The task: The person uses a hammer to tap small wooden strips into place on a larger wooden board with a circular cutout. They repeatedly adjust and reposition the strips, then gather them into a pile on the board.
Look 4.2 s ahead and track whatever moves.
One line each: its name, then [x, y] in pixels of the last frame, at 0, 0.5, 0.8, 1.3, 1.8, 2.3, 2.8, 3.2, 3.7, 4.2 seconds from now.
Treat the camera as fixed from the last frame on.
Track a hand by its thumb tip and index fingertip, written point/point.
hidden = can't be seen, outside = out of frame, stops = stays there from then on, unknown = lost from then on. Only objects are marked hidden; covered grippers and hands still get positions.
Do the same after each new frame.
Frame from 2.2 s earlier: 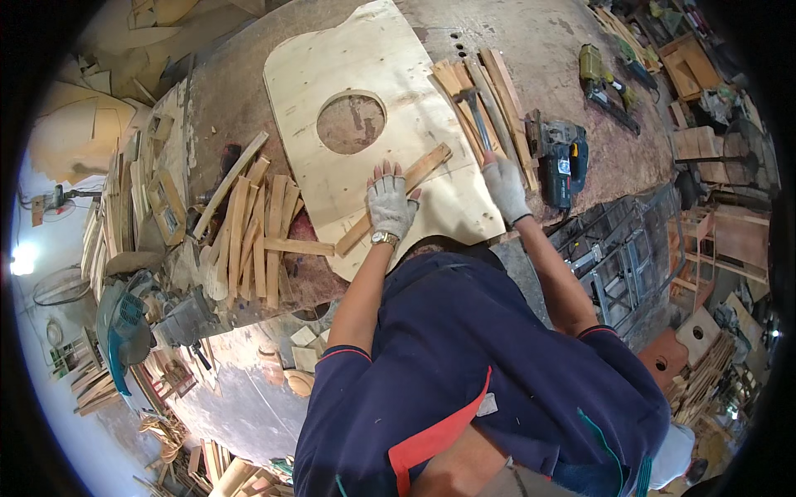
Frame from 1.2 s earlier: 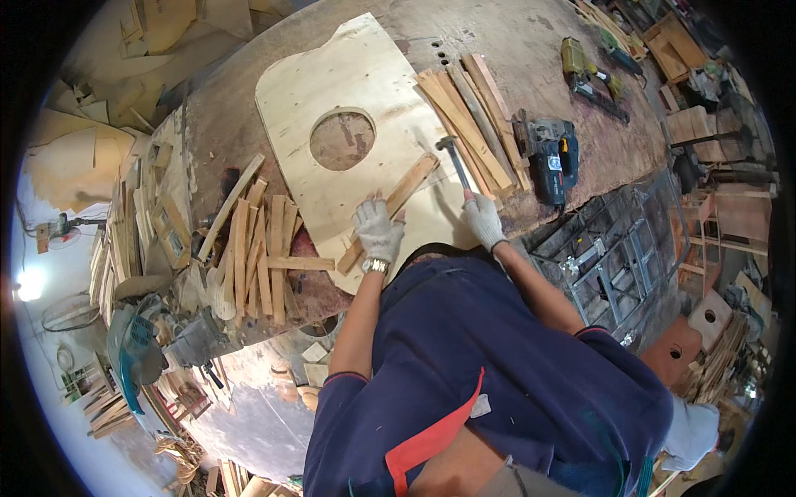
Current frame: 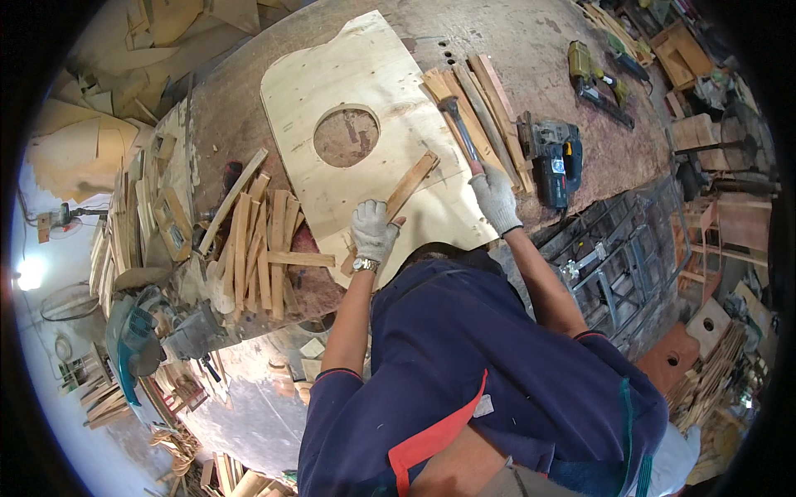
claw hammer: [464, 137] [454, 133] [462, 154] [503, 151] [503, 155] [489, 155] [478, 169] [438, 184] [406, 232] [422, 213]
wooden strip: [391, 210] [384, 211] [383, 207] [457, 179] hidden hidden hidden hidden hidden hidden
wooden strip: [240, 248] [240, 248] [240, 248] [240, 248] [240, 248] [266, 213] [412, 212] [401, 207] stops
left hand: [392, 214]/[385, 210] [386, 208]/[381, 210] [385, 207]/[380, 211] [438, 146]/[439, 149] [269, 231]/[255, 234] [278, 217]/[263, 214] [403, 215]/[388, 208] [392, 223]/[374, 215] [383, 220]/[376, 212] [387, 223]/[383, 214]
right hand: [472, 164]/[476, 178] [457, 167]/[465, 173] [468, 178]/[473, 193] [502, 177]/[497, 198] [506, 184]/[505, 207] [493, 185]/[491, 207] [484, 201]/[485, 218] [451, 208]/[460, 215] [433, 234]/[443, 225] [443, 227]/[459, 222]

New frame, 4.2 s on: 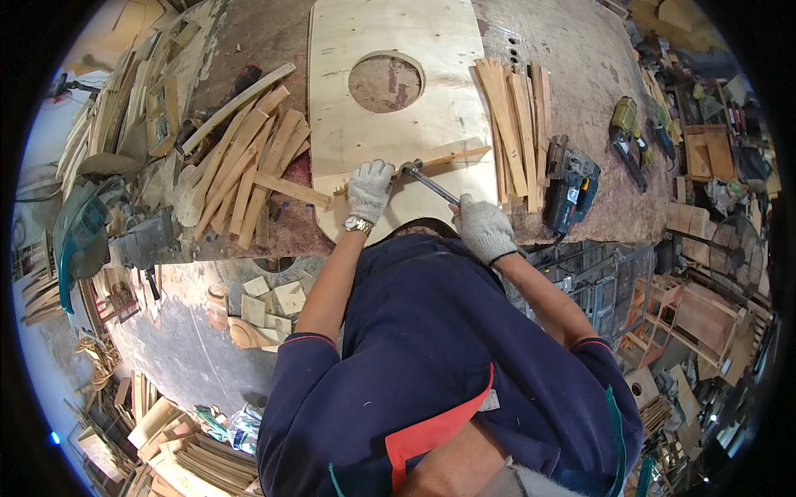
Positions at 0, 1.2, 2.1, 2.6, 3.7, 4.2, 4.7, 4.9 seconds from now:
claw hammer: [434, 186] [459, 185] [450, 187] [437, 173] [487, 161] [498, 158] [490, 168] [497, 159]
wooden strip: [413, 169] [413, 170] [406, 163] [404, 163] [401, 169] [351, 143] [371, 141] [403, 151]
left hand: [390, 183]/[390, 173] [389, 185]/[388, 175] [396, 181]/[378, 154] [395, 178]/[376, 151] [381, 179]/[375, 174] [381, 143]/[381, 146] [360, 155]/[355, 137] [395, 156]/[391, 147]
right hand: [451, 207]/[466, 208] [468, 207]/[467, 213] [459, 207]/[462, 205] [450, 192]/[459, 195] [487, 187]/[490, 195] [499, 179]/[495, 193] [492, 193]/[488, 205] [495, 188]/[490, 198]

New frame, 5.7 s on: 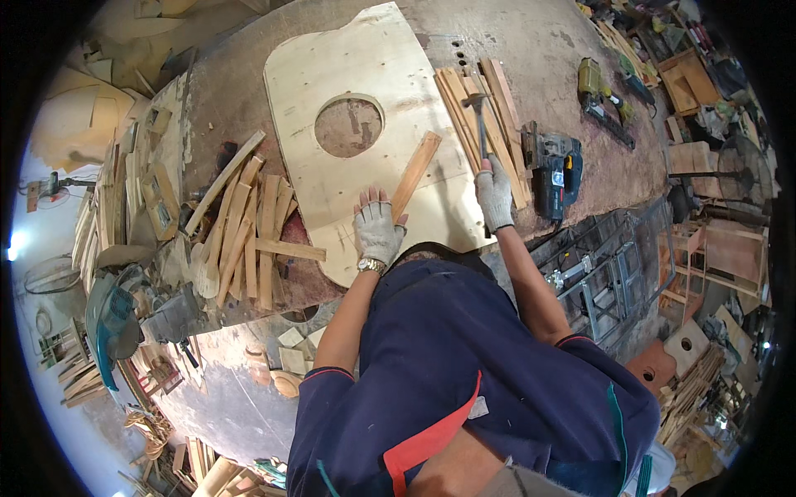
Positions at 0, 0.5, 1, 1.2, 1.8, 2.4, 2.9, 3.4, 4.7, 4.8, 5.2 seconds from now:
claw hammer: [481, 130] [455, 158] [476, 145] [448, 160] [468, 157] [470, 157] [453, 159] [496, 158] [511, 152] [504, 150] [499, 127]
wooden strip: [233, 262] [233, 262] [233, 262] [233, 262] [233, 262] [233, 262] [233, 262] [233, 262] [275, 243] [326, 238] [386, 204]
left hand: [404, 218]/[380, 192] [402, 218]/[381, 193] [386, 216]/[386, 202] [386, 216]/[386, 203] [401, 224]/[387, 203] [403, 222]/[389, 200] [400, 223]/[387, 201] [399, 213]/[387, 201] [303, 209]/[288, 205] [358, 199]/[343, 195] [412, 192]/[384, 168]
right hand: [483, 163]/[479, 166] [466, 180]/[464, 182] [477, 175]/[473, 181] [460, 187]/[459, 186] [478, 192]/[479, 180] [477, 186]/[480, 173] [467, 183]/[469, 169] [498, 192]/[497, 186] [513, 185]/[508, 186] [510, 188]/[504, 191] [502, 172]/[496, 168]

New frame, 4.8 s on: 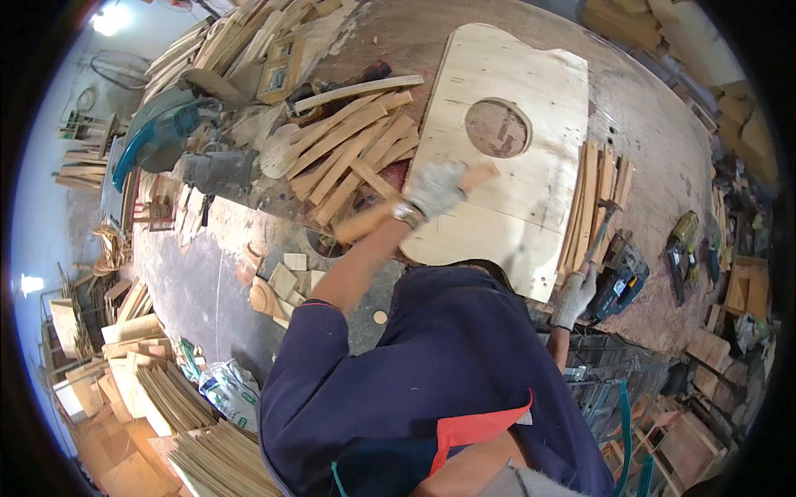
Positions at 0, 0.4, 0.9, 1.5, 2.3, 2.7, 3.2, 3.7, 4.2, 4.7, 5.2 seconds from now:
claw hammer: [598, 235] [610, 215] [572, 213] [538, 208] [533, 222] [533, 211] [544, 215] [560, 217] [555, 220] [558, 219] [563, 222]
wooden strip: [419, 201] [481, 211] [484, 209] [483, 208] [481, 211] [480, 212] [468, 222] [514, 185] [587, 195] stops
wooden strip: hidden [343, 142] [343, 142] [343, 142] [343, 142] [343, 142] [343, 142] [343, 142] [343, 142] [339, 154] [492, 215]
left hand: [465, 190]/[456, 178] [505, 216]/[497, 181] stops
right hand: [584, 267]/[577, 266] [591, 250]/[587, 244] [552, 244]/[552, 240] [539, 241]/[544, 227] [535, 250]/[540, 239] [534, 242]/[535, 243] [541, 242]/[534, 252] [550, 239]/[539, 248] [544, 239]/[541, 248] [546, 238]/[541, 247] [552, 248]/[547, 255]

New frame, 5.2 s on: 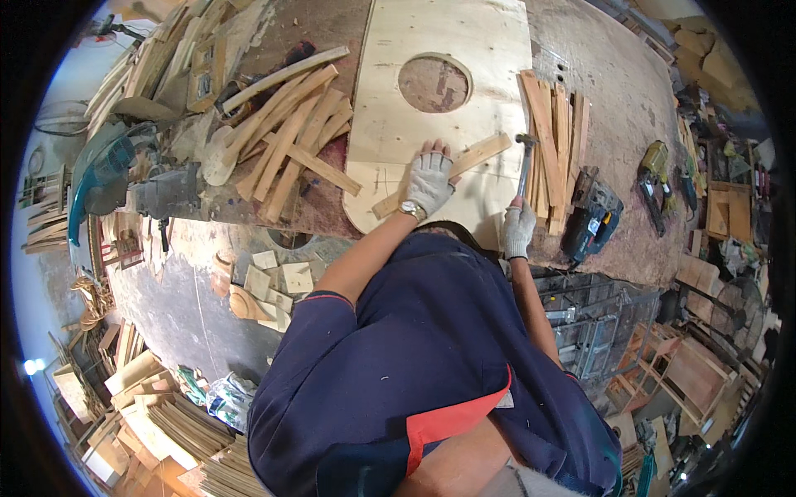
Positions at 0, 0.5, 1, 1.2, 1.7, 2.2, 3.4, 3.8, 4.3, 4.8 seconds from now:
claw hammer: [524, 169] [504, 174] [502, 174] [506, 172] [507, 166] [483, 146] [481, 154] [500, 161] [576, 174] [561, 178]
wooden strip: [443, 174] [446, 173] [446, 173] [443, 176] [439, 170] [429, 161] [426, 165] [430, 162] [533, 151] [533, 144]
left hand: [456, 178]/[449, 151] [456, 179]/[445, 147] [454, 179]/[445, 149] [452, 180]/[446, 158] [435, 169]/[428, 158] [425, 169]/[422, 161] [425, 167]/[425, 159] [428, 169]/[424, 161] [535, 145]/[522, 132] [285, 122]/[274, 111]
right hand: [517, 197]/[512, 205] [511, 204]/[513, 205] [504, 203]/[509, 206] [506, 203]/[508, 211] [507, 198]/[505, 208] [492, 186]/[494, 180] [492, 191]/[496, 195] [504, 195]/[503, 203] [561, 205]/[547, 219] [549, 211]/[537, 226]

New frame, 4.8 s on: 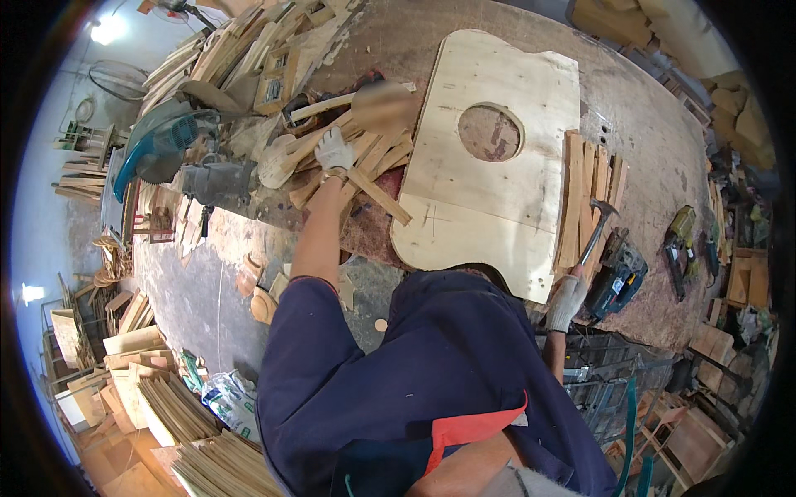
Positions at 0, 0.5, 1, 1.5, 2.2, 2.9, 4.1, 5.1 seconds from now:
claw hammer: [593, 236] [576, 230] [564, 208] [543, 217] [517, 229] [549, 229] [535, 210] [506, 210]
wooden strip: [342, 159] [416, 141] [490, 209] [483, 212] [490, 211] [453, 143] [474, 205] [475, 201]
left hand: [347, 143]/[338, 131] [402, 156]/[404, 145] [491, 219]/[483, 184] [492, 222]/[483, 183] [490, 225]/[486, 188] [463, 169]/[453, 161] [468, 223]/[457, 188] [460, 216]/[457, 200]
right hand: [578, 266]/[566, 279] [564, 262]/[552, 273] [553, 244]/[554, 248] [534, 246]/[534, 249] [518, 255]/[522, 260] [539, 254]/[528, 267] [528, 242]/[522, 253] [513, 237]/[514, 244]

